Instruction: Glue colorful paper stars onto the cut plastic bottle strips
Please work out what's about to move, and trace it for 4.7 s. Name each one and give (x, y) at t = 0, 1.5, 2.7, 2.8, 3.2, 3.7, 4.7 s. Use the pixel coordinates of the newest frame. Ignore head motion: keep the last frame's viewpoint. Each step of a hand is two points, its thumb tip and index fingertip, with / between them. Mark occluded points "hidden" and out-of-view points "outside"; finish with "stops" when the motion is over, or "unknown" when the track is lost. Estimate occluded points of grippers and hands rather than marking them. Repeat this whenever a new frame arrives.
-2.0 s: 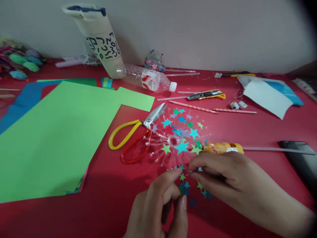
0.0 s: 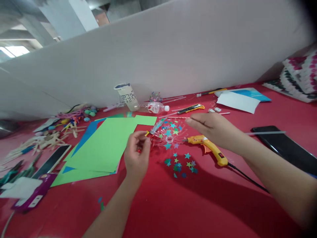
cut clear plastic bottle top with star-covered strips: (169, 136) (172, 106) (177, 109) (175, 109) (166, 107) (162, 106) (174, 108)
left hand: (149, 139)/(147, 134) (181, 119)/(182, 121) (189, 127)/(183, 123) (188, 124)/(183, 121) (169, 121)/(163, 118) (162, 117)/(156, 119) (183, 122)/(177, 120)
right hand: (187, 122)/(202, 129) (211, 91)/(210, 90) (193, 114)/(196, 122) (193, 115)/(191, 120) (196, 117)/(189, 113) (196, 119)/(187, 114) (190, 118)/(189, 121)

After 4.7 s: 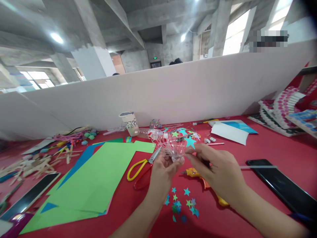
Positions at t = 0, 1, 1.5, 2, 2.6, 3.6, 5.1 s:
cut clear plastic bottle top with star-covered strips: (175, 143) (165, 142) (165, 154) (164, 164) stops
left hand: (183, 157)/(178, 155) (162, 155)/(158, 149) unknown
right hand: (189, 156)/(188, 157) (210, 160)/(204, 161) (200, 139)/(197, 136) (178, 156)/(175, 154) unknown

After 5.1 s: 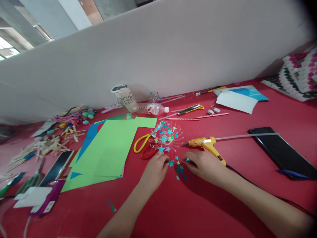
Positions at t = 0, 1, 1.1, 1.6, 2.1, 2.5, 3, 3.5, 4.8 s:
yellow hot glue gun: (207, 145) (207, 145) (207, 145) (207, 145) (207, 145) (207, 145) (206, 144) (212, 138) hidden
small blue paper star: hidden hidden hidden hidden (192, 157) (190, 157) (189, 158) (189, 158) (199, 164)
left hand: (166, 164)/(171, 163) (173, 164)/(176, 165) (174, 165)/(177, 166) (190, 156)/(192, 162) (192, 159)/(191, 162) (189, 157)/(192, 163) (188, 159)/(188, 162) (189, 159)/(189, 163) (199, 166)/(197, 167)
right hand: (187, 162)/(186, 162) (185, 171)/(184, 172) (186, 171)/(185, 172) (196, 159)/(190, 160) (194, 156)/(194, 159) (197, 161)/(194, 162) (208, 147)/(218, 151) (214, 142)/(213, 143) unknown

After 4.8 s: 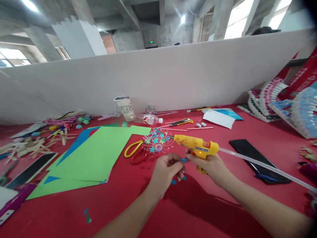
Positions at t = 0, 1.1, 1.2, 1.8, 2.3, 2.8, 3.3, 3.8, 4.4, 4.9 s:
yellow hot glue gun: hidden (203, 165) (206, 159) (202, 164) (208, 159) (205, 164) (203, 164) (203, 164) (203, 164) (205, 157)
small blue paper star: (184, 161) (184, 168) (182, 166) (188, 171) (175, 161) (171, 156) (171, 156) (171, 156) (171, 156) (174, 159)
left hand: (184, 162)/(182, 164) (185, 168)/(185, 170) (182, 166)/(182, 169) (186, 174)/(188, 174) (177, 163)/(175, 166) (171, 158)/(170, 161) (171, 159)/(171, 162) (171, 159)/(170, 162) (171, 159)/(170, 162) (173, 162)/(174, 165)

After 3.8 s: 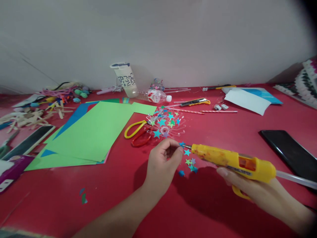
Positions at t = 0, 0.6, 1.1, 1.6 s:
yellow hot glue gun: (236, 165) (236, 165) (235, 152) (212, 143)
small blue paper star: (182, 144) (182, 144) (186, 149) (191, 153)
left hand: (181, 149)/(180, 152) (181, 148)/(180, 152) (185, 152)/(185, 157) (190, 155)/(190, 160)
right hand: (215, 168)/(221, 175) (214, 168)/(213, 169) (219, 160)/(223, 170) (211, 141)/(216, 151)

